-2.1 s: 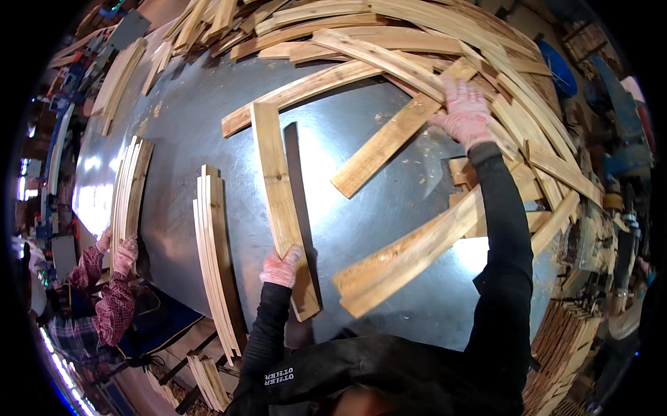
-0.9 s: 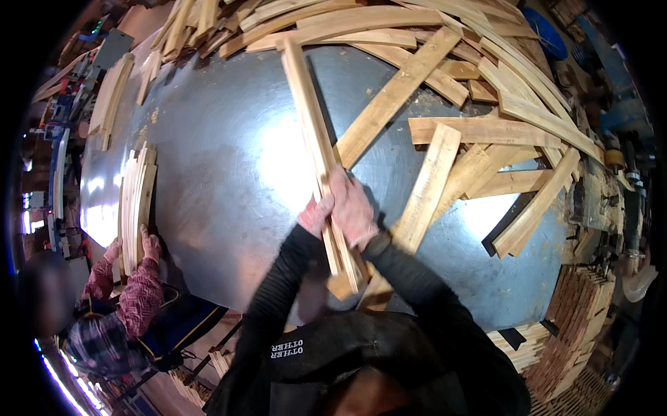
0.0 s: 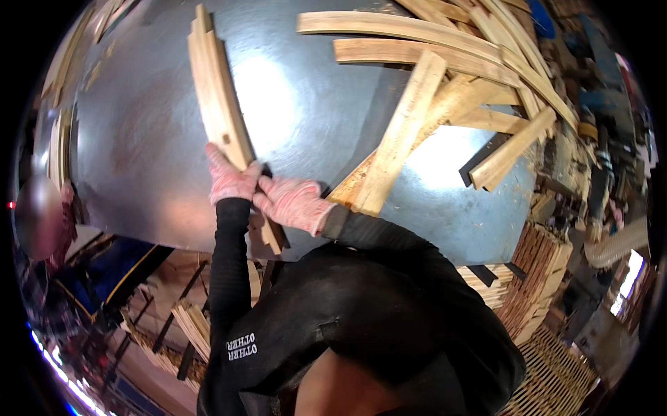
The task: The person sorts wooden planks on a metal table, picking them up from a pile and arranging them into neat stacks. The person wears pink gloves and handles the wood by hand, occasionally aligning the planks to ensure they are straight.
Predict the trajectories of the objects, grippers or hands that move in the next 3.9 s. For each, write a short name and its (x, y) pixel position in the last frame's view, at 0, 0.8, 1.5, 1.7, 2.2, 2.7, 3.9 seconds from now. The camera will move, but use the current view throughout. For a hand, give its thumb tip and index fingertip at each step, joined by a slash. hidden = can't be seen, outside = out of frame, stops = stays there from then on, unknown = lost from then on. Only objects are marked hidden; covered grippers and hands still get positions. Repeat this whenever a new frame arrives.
bundle of pale wooden planks: (219, 125) (197, 142) (194, 134) (196, 146) (199, 156) stops
golden wooden plank: (235, 130) (210, 139) hidden hidden hidden hidden hidden
broad pale wooden plank: (401, 133) (320, 102) (216, 126) (216, 130) hidden hidden hidden
pinkish wooden plank: (432, 57) (432, 57) outside (319, 47) (216, 155) hidden hidden
yellow speckled wooden plank: (425, 123) (425, 123) (425, 123) (425, 123) (386, 174) (388, 86) (336, 79)
left hand: (254, 162)/(204, 147) (325, 154)/(321, 140) (233, 189)/(186, 183) (224, 189)/(181, 193) (199, 205)/(174, 200) (338, 172)/(320, 143) (340, 125)/(343, 106)
right hand: (261, 190)/(273, 167) (361, 32)/(373, 8) (390, 17)/(398, 13) (329, 47)/(343, 45) (337, 202)/(308, 169) (414, 50)/(380, 42) (366, 77)/(375, 25)

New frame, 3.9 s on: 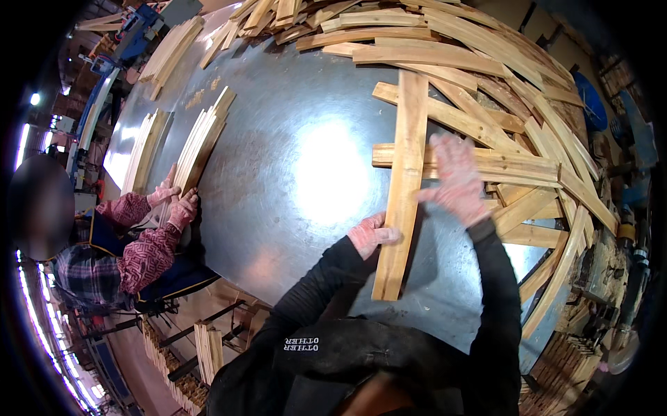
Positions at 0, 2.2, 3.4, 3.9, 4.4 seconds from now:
tan wooden plank: (349, 172) (416, 215) (370, 232) (385, 234) hidden
brown wooden plank: hidden (547, 270) (499, 314) (387, 257) (325, 224)
reddish wooden plank: hidden hidden (507, 158) (507, 158) (460, 148)
left hand: (393, 230)/(400, 213) (447, 290)/(447, 279) (383, 246)/(378, 237) (396, 264)/(393, 252) (342, 255)/(327, 242)
right hand: (423, 191)/(438, 143) (475, 295)/(487, 289) (525, 372)/(534, 353) (424, 288)/(428, 260) (488, 176)/(496, 149)

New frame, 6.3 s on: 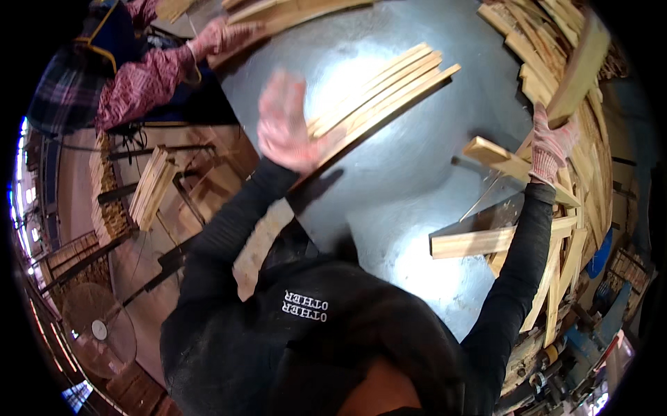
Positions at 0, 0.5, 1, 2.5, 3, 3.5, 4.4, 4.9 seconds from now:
long knotty wooden plank: (573, 83) (336, 61) (302, 62) stops
light wooden plank: (516, 168) (516, 168) (589, 165) hidden hidden hidden hidden hidden
pink-streaked wooden plank: (495, 239) (495, 239) (495, 239) (406, 119) (401, 129) hidden hidden hidden
golden knotty wooden plank: hidden hidden hidden (531, 251) (440, 204) (403, 123) hidden hidden
smooth pale wooden plank: hidden hidden hidden (542, 273) (545, 269) (539, 257) (436, 114) (316, 62)
wide reddish wooden plank: hidden hidden hidden hidden hidden hidden (532, 150) (505, 181)
left hand: (341, 134)/(316, 84) (304, 80)/(304, 60) (363, 117)/(352, 67) (344, 158)/(349, 137) (439, 214)/(435, 202) (377, 151)/(392, 120) (358, 181)/(359, 149) (246, 116)/(243, 77)
right hand: (532, 101)/(556, 103) (470, 142)/(495, 107) (571, 184)/(589, 166) (515, 267)/(529, 274) (531, 242)/(545, 233) (527, 242)/(548, 229) (540, 198)/(558, 182) (502, 206)/(501, 200)

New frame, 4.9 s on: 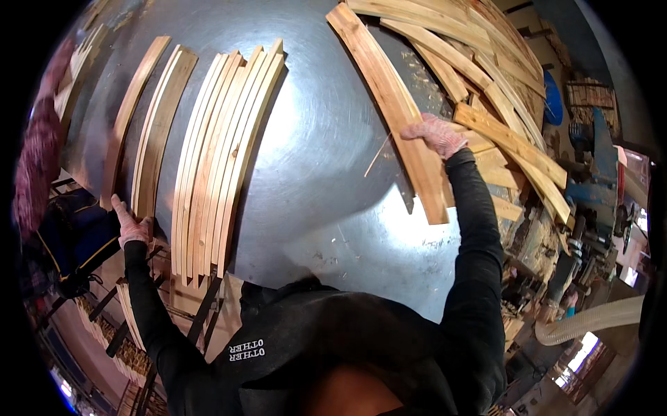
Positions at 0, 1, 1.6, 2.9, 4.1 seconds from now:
wide reddish wooden plank: (396, 109) (356, 163) (302, 155) (265, 162) hidden
thick pale wooden plank: hidden hidden hidden (287, 169) (264, 163)
small bunch of wooden planks: hidden hidden hidden (443, 111) (336, 180)
left hand: (146, 217)/(122, 190) (299, 206)/(290, 187) (317, 102)/(312, 60) (292, 191)/(277, 186) (263, 200)/(253, 171)
right hand: (407, 135)/(403, 130) (351, 180)/(358, 185) (277, 201)/(290, 201) (464, 129)/(460, 106) (340, 133)/(370, 128)

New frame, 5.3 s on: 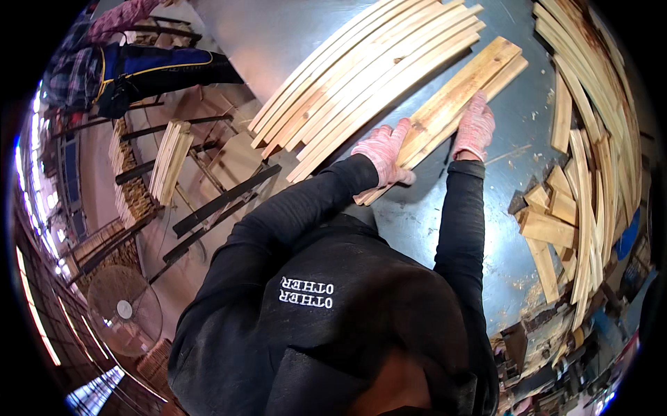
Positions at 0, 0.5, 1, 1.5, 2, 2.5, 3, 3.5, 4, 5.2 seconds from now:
small bunch of wooden planks: (443, 114) (409, 68) (432, 47) outside outside hidden hidden hidden hidden hidden
golden wooden plank: hidden hidden hidden hidden hidden (504, 140) (438, 106) (439, 114) (437, 108) (431, 67)
knotty pale wooden plank: hidden hidden hidden hidden (611, 199) (592, 167) (572, 158) (468, 120) (459, 130) (436, 92)
left hand: (410, 182)/(403, 126) (381, 166)/(369, 115) (325, 37)/(342, 25) (290, 7)/(321, 27) (366, 192)/(383, 150) (481, 174)/(481, 164) (440, 100)/(436, 96) (441, 103)/(443, 104) (448, 109)/(443, 99) (418, 115)/(401, 66)
right hand: (481, 92)/(473, 107) (430, 81)/(430, 69) (471, 101)/(482, 64) (542, 119)/(566, 116) (496, 196)/(504, 144) (576, 141)/(599, 124) (567, 170)/(572, 159) (497, 67)/(487, 61) (468, 82)/(472, 87) (461, 60)/(468, 62)

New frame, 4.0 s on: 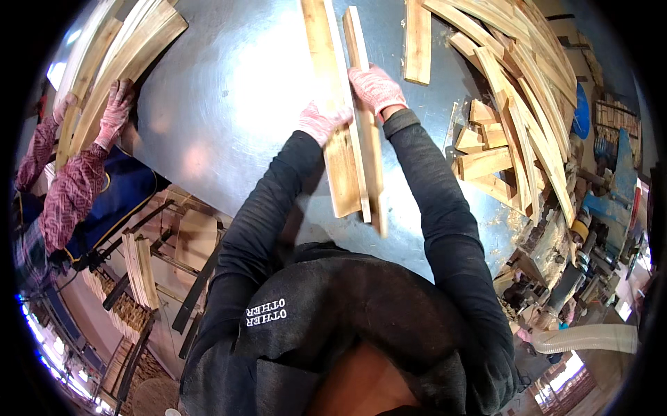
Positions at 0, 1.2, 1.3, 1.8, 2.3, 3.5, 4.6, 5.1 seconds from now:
golden wooden plank: (331, 114) (310, 79) (285, 82) (222, 95) stops
knotty pale wooden plank: (365, 120) (324, 99) (294, 97) (232, 100) stops
tan wooden plank: hidden (529, 157) (529, 157) (523, 156) (386, 161) (191, 99) stops
yellow knotty wooden plank: hidden hidden hidden hidden (545, 106) (350, 102) (318, 70) (242, 92)
cream wooden plank: hidden hidden hidden hidden hidden (414, 109) (348, 90) (259, 95)
left hand: (342, 109)/(335, 100) (319, 128)/(283, 92) (294, 128)/(260, 96) (290, 118)/(273, 73) (300, 188)/(307, 169) (352, 137)/(348, 126) (332, 141)/(292, 106) (243, 171)/(224, 140)
right hand: (352, 71)/(360, 72) (333, 57)/(342, 53) (368, 67)/(386, 52) (503, 145)/(507, 124) (521, 99)/(530, 85) (430, 79)/(403, 86) (368, 34)/(369, 25) (480, 95)/(488, 62)

